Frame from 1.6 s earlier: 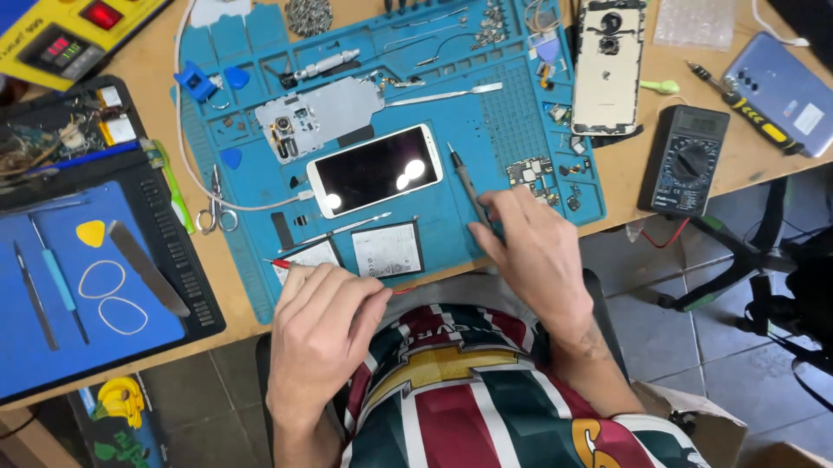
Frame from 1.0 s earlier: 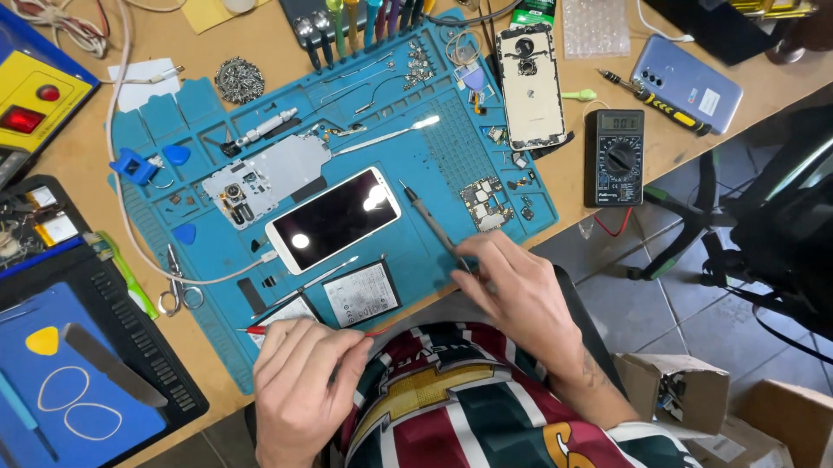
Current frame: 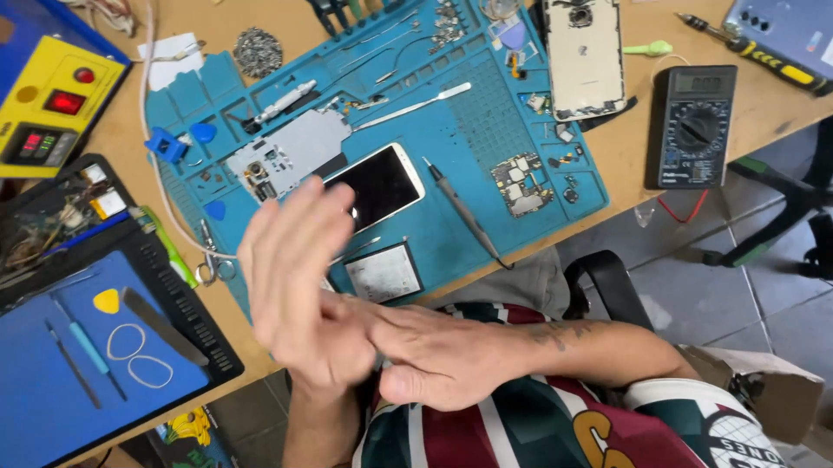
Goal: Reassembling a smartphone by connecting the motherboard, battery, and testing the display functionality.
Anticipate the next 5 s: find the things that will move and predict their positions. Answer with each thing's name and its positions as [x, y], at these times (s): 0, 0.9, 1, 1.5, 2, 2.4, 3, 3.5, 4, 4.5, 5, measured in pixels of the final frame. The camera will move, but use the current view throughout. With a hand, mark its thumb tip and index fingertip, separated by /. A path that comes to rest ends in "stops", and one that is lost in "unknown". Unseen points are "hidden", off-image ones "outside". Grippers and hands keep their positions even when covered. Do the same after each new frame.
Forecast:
gold smartphone with open back: [377, 189] [379, 184] [378, 184] [363, 172] [290, 137] [287, 154] [291, 156] [278, 158] [285, 166] [274, 169] [269, 173]
white charging cable: [163, 195] [163, 195] [163, 195] [153, 213] [146, 166] [155, 167] [153, 176] [142, 161] [138, 143] stops
left hand: [342, 338]/[353, 230] [389, 220]/[374, 176] [388, 218]/[373, 179] [355, 178]/[358, 167] [273, 133]/[271, 107] [272, 152]/[254, 116] [277, 156]/[263, 120] [257, 163]/[249, 126] [268, 180]/[246, 150] [268, 191]/[232, 166] [268, 197]/[224, 173]
right hand: [396, 377]/[323, 321] [462, 194]/[446, 148] [464, 195]/[446, 150] [460, 194]/[445, 156] [455, 195]/[442, 157] [465, 192]/[445, 165] [465, 192]/[443, 171] [420, 188]/[406, 158] [330, 161]/[343, 167] [320, 159]/[323, 169] [316, 160]/[316, 173]

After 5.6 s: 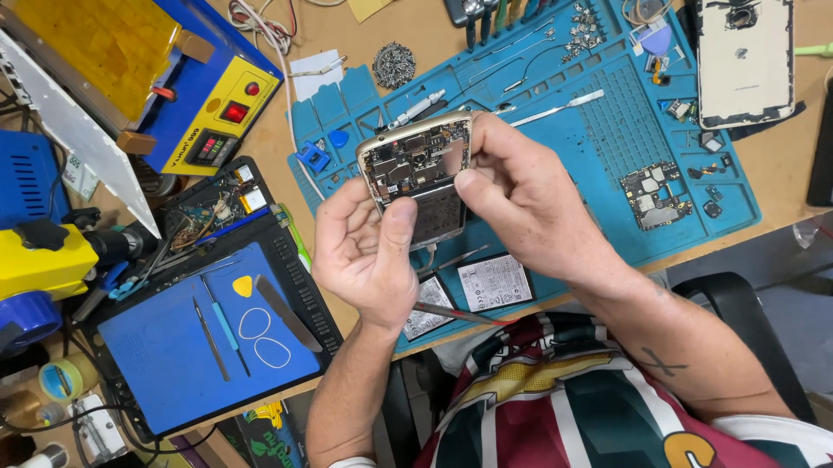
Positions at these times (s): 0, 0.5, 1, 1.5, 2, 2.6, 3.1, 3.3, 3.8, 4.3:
gold smartphone with open back: [420, 181] [420, 182] [420, 185] [423, 192] [418, 191] [422, 191] [416, 190] [414, 188] [416, 193] [414, 200]
left hand: [406, 204]/[370, 177] [405, 202]/[368, 176] [403, 206]/[368, 176] [407, 218]/[365, 196] [401, 217]/[360, 192] [405, 213]/[365, 184] [397, 214]/[364, 175] [395, 211]/[364, 171] [392, 208]/[370, 165] [399, 227]/[357, 188]
right hand: [462, 171]/[460, 183] [466, 173]/[465, 190] [457, 187]/[457, 185] [457, 186]/[458, 186] [456, 180]/[454, 187] [456, 183]/[457, 187] [452, 181]/[454, 184] [450, 181]/[454, 185] [450, 186]/[454, 189] [450, 190]/[446, 189]

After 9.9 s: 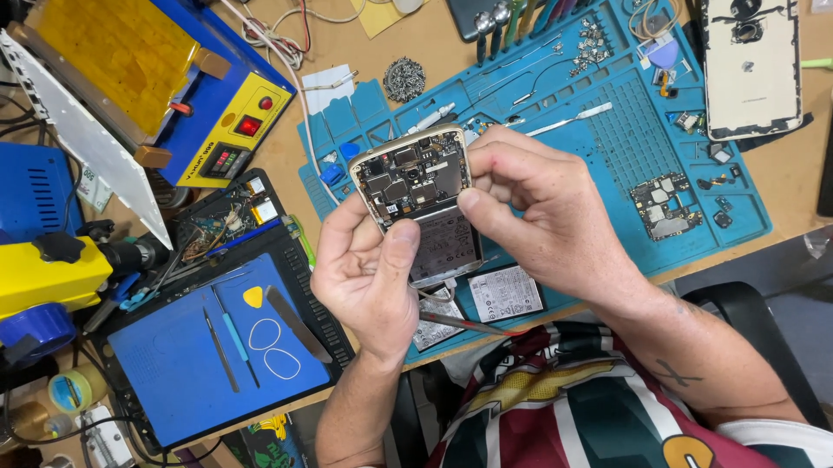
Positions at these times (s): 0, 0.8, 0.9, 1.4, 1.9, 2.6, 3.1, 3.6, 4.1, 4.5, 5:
gold smartphone with open back: [420, 207] [464, 155] [461, 154] [512, 127] [538, 106] [566, 87] [562, 90] [569, 103] [493, 179] [477, 187] [462, 189]
white charging cable: [314, 156] [319, 159] [318, 159] [324, 163] [323, 160] [324, 162] [327, 167] [363, 148] [334, 162] [320, 168] [326, 167]
left hand: [408, 228]/[372, 190] [457, 229]/[440, 188] [454, 228]/[439, 184] [479, 235]/[476, 195] [509, 252]/[504, 215] [502, 255]/[496, 229] [497, 254]/[492, 225] [449, 213]/[469, 204] [441, 225]/[512, 179] [440, 251]/[492, 159] [410, 226]/[507, 192]
right hand: [463, 189]/[463, 201] [506, 145]/[495, 142] [503, 150]/[488, 139] [511, 152]/[506, 105] [537, 131]/[537, 86] [563, 109]/[565, 55] [563, 112]/[563, 56] [566, 137]/[567, 76] [496, 198]/[503, 145] [485, 213]/[486, 128] [483, 215]/[491, 139]

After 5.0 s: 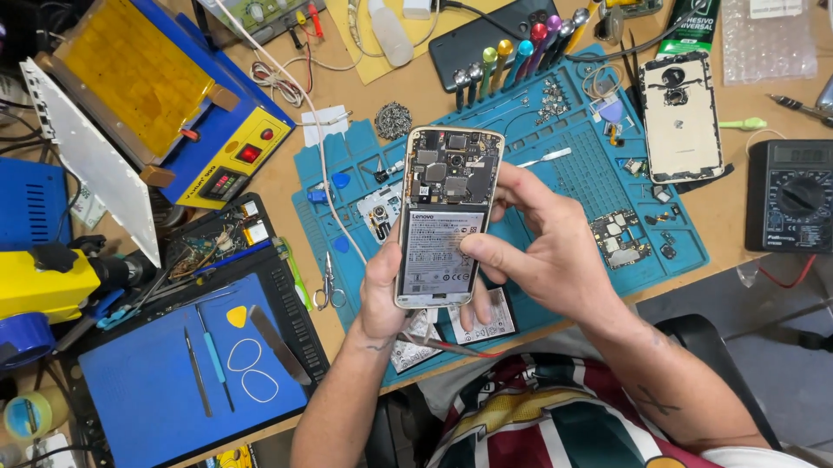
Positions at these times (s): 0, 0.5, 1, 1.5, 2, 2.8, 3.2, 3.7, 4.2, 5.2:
gold smartphone with open back: [446, 217] [448, 219] [452, 220] [477, 206] [501, 227] [505, 233] [532, 212] stops
white charging cable: [327, 192] [330, 188] [323, 186] [294, 197] [260, 229] [263, 240] [272, 217] [273, 227] [274, 227] [280, 220]
left hand: [400, 246]/[485, 222] [404, 254]/[487, 221] [418, 268]/[471, 208] [476, 261]/[435, 216] [495, 260]/[457, 227] [506, 265]/[467, 230] [515, 262]/[469, 196] [512, 267]/[469, 197] [510, 266]/[469, 197] [511, 258]/[468, 191]
right hand: [464, 241]/[472, 176] [469, 239]/[477, 182] [470, 231]/[470, 175] [517, 263]/[489, 168] [528, 274]/[504, 161] [530, 277]/[499, 178] [564, 262]/[543, 146] [563, 261]/[547, 147] [562, 262]/[547, 150] [565, 259]/[553, 145]

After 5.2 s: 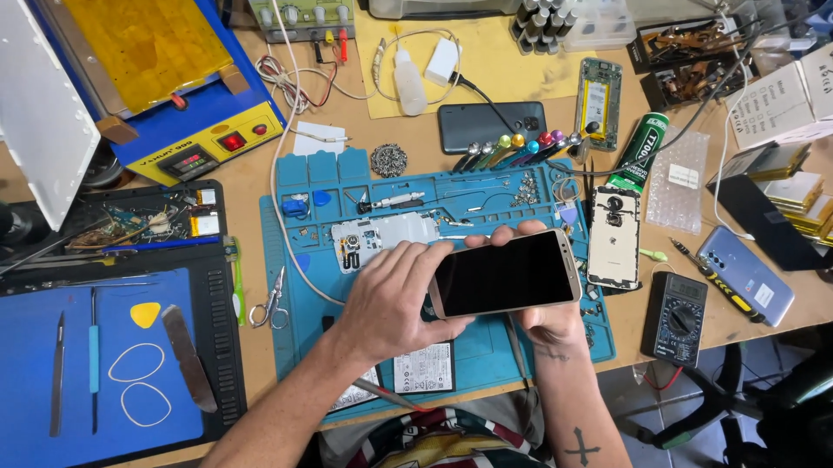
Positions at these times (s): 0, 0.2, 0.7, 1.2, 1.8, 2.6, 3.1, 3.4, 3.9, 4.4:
gold smartphone with open back: [504, 274] [504, 274] [505, 273] [500, 276] [498, 256] [526, 268] [585, 240] [620, 256] [514, 264] [477, 306]
white charging cable: [279, 218] [279, 218] [278, 223] [285, 217] [326, 237] [329, 243] [319, 246] [271, 246] [284, 235] [284, 235]
left hand: [474, 314]/[451, 243] [474, 315]/[452, 242] [474, 317]/[453, 242] [473, 325]/[451, 248] [438, 308]/[441, 316] [421, 330]/[416, 347] [403, 336]/[395, 355] [334, 316]/[322, 322] [422, 337]/[409, 313] [463, 328]/[452, 309]
right hand: [522, 326]/[532, 226] [520, 327]/[531, 225] [519, 328]/[530, 225] [515, 332]/[523, 222] [497, 269]/[527, 224] [533, 279]/[558, 249] [590, 257]/[611, 232] [622, 269]/[655, 237] [526, 278]/[559, 234] [475, 308]/[500, 245]

